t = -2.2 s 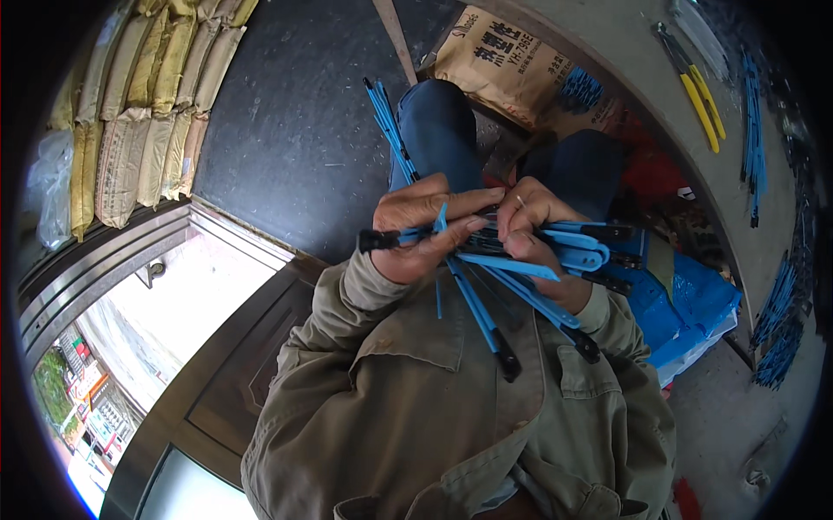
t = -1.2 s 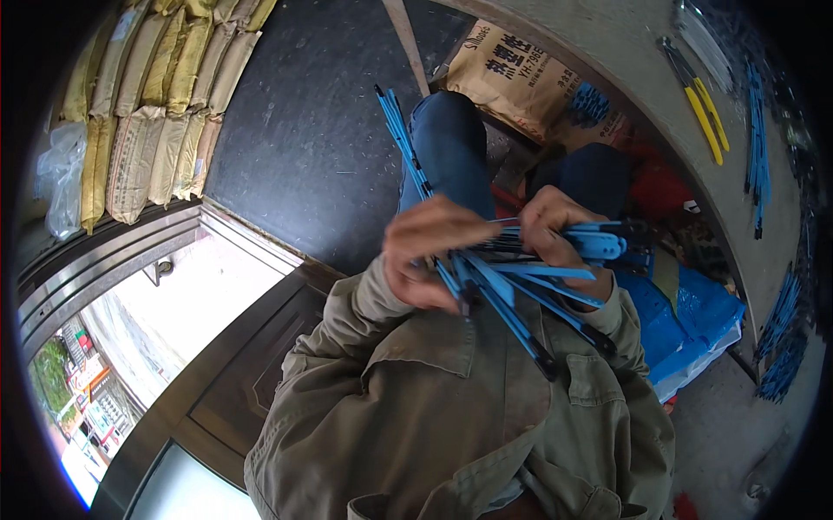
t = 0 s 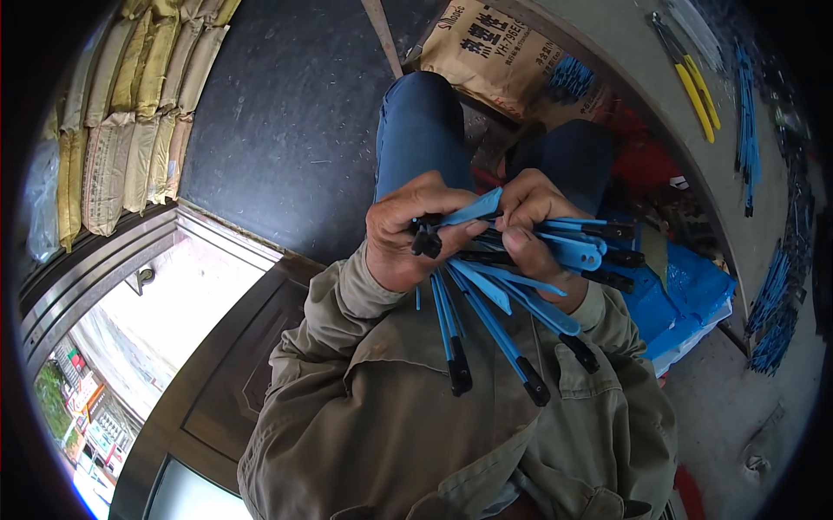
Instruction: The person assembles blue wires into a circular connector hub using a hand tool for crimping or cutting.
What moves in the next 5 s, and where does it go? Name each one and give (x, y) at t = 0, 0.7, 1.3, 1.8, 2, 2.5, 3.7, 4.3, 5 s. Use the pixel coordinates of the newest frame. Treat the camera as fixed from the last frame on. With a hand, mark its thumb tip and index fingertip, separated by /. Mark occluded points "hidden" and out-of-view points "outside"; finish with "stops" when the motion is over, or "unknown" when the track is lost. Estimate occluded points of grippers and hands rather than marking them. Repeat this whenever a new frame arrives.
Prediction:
bundle of blue ribs with black tips: (492, 257) (495, 255) (501, 254) (457, 222) (427, 228) (421, 246) (444, 177) (408, 197) (480, 216)
left hand: (475, 231)/(475, 211) (465, 227)/(482, 199) (469, 235)/(485, 207) (453, 221)/(457, 201) (403, 208)/(419, 203) (389, 245)/(405, 240) (422, 192)/(428, 165) (387, 209)/(411, 178) (470, 222)/(482, 186)
right hand: (503, 243)/(510, 240) (498, 232)/(504, 233) (509, 204)/(513, 214) (476, 191)/(471, 183) (461, 218)/(446, 198) (461, 235)/(443, 214) (487, 200)/(478, 113) unknown

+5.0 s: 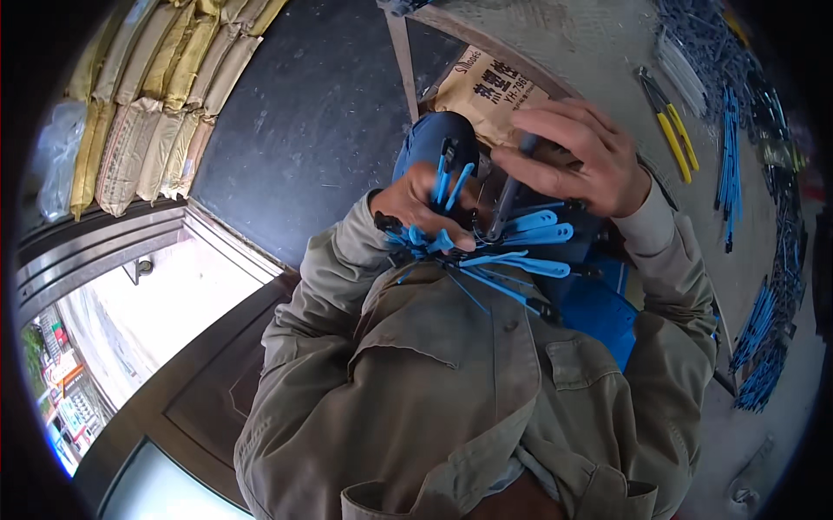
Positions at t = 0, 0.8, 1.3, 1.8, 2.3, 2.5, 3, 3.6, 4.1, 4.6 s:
bundle of blue ribs with black tips: (475, 244) (504, 274) (509, 275) (498, 272) (485, 274) (486, 272) (480, 279) (469, 290) (475, 289) (474, 287)
gray plastic connector hub: (509, 192) (515, 258) (512, 251) (501, 257) (493, 261) (494, 262) (487, 268) (481, 286) stops
left hand: (466, 249)/(479, 219) (489, 275)/(499, 244) (493, 278)/(490, 247) (488, 277)/(485, 251) (476, 280)/(470, 258) (476, 280)/(470, 259) (470, 291)/(476, 251) (452, 285)/(466, 262) (458, 275)/(457, 264) (456, 274)/(456, 262)
right hand: (536, 161)/(509, 155) (519, 270)/(536, 190) (520, 262)/(519, 239) (513, 261)/(506, 243) (503, 258)/(501, 242) (503, 262)/(499, 247) (487, 290)/(500, 243) (484, 312)/(492, 273) (488, 314)/(496, 277) (497, 308)/(499, 254)

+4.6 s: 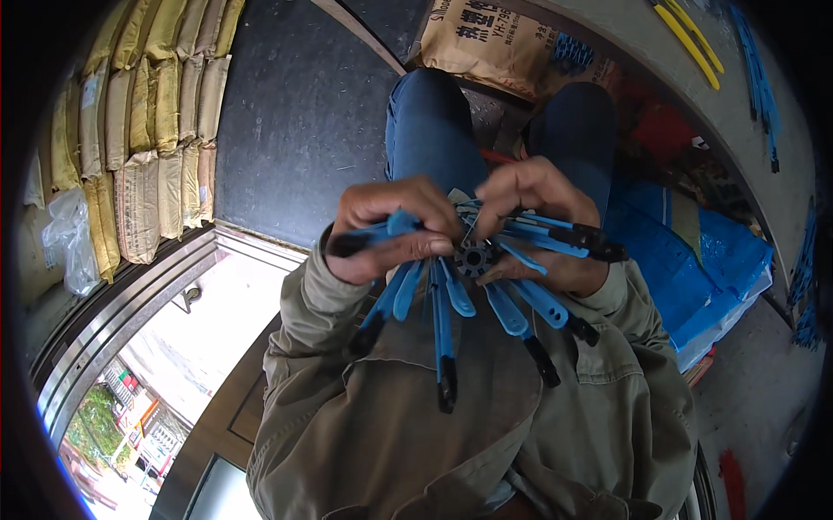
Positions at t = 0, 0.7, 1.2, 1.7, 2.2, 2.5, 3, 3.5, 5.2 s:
bundle of blue ribs with black tips: (466, 263) (435, 154) (491, 169) (466, 226) (456, 231) (466, 221) (489, 157) (448, 199) (478, 219)
gray plastic connector hub: (474, 257) (442, 156) (501, 178) (466, 220) (455, 229) (462, 220) (485, 164) (443, 208) (474, 224)
yellow-handled cutting pliers: (681, 29) (681, 29) (681, 29) (681, 29) (681, 29) (681, 29) (662, 10) (575, 181) (561, 230)
left hand: (447, 250)/(441, 236) (434, 216)/(404, 156) (466, 204)/(465, 161) (471, 256)/(474, 199) (492, 265)/(479, 209) (500, 244)/(486, 199) (505, 186)/(490, 162) (491, 238)/(485, 191) (509, 270)/(521, 192)
right hand: (495, 287)/(488, 217) (433, 187)/(457, 142) (479, 208)/(508, 160) (507, 252)/(487, 222) (475, 245)/(479, 235) (481, 226)/(486, 216) (668, 27)/(682, 32) (605, 153)/(605, 131) (593, 246)/(586, 217)

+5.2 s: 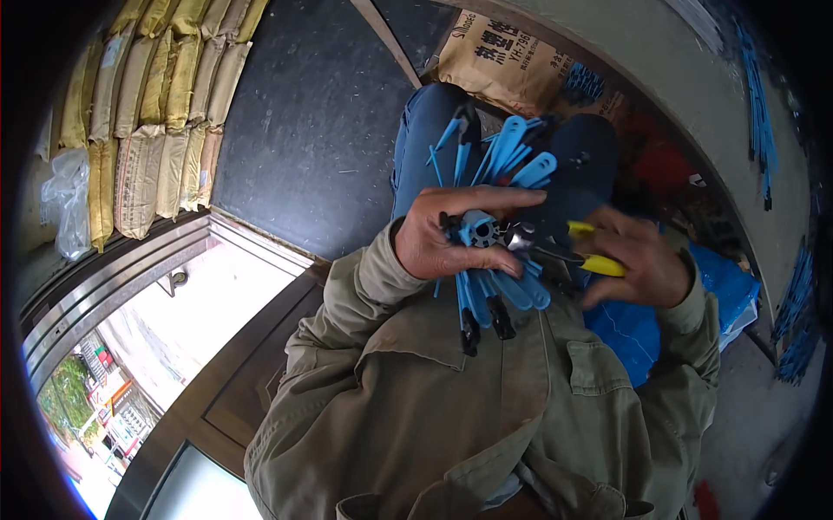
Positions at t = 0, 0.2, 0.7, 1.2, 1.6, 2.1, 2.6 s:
bundle of blue ribs with black tips: (488, 227) (495, 232) (492, 222) (485, 203) (486, 197) (497, 223) (486, 132)
gray plastic connector hub: (484, 231) (489, 236) (487, 226) (481, 208) (478, 204) (485, 222) hidden
yellow-handled cutting pliers: (562, 247) (568, 269) (569, 259) (549, 213) (534, 207) (587, 233) (688, 95)
left hand: (512, 279)/(531, 206) (504, 290)/(537, 229) (508, 280)/(537, 222) (521, 253)/(514, 191) (522, 236)/(509, 183) (502, 277)/(521, 223) (507, 179)/(505, 138)
right hand: (590, 267)/(586, 238) (593, 319)/(578, 269) (615, 319)/(578, 253) (570, 235)/(563, 209) (522, 229)/(540, 208) (617, 265)/(619, 231) (675, 136)/(703, 122)

